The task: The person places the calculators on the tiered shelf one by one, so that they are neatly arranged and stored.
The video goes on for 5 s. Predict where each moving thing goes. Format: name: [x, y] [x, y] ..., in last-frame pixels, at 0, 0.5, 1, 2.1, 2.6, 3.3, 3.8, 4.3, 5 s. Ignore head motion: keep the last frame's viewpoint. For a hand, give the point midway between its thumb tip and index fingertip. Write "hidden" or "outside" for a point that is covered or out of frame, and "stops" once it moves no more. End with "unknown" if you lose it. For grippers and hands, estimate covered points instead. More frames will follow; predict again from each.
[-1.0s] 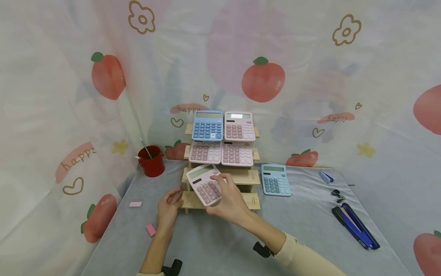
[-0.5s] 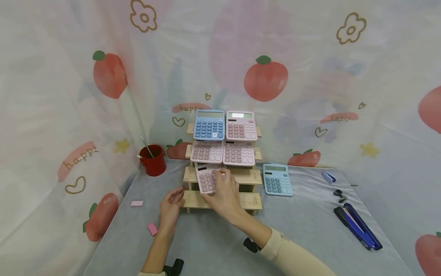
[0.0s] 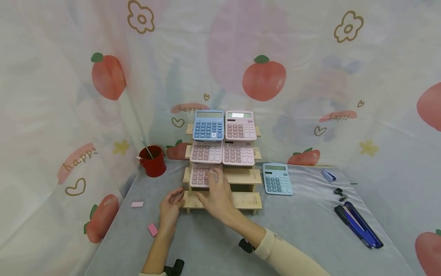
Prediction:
light turquoise calculator: [277, 179] [277, 179] [277, 179] [277, 179] [277, 178] [278, 177] [277, 176] [267, 185] [241, 179]
right hand: [202, 184] [224, 184] [257, 178] [275, 185] [275, 184] [278, 183] [279, 183] [268, 194] [239, 187]

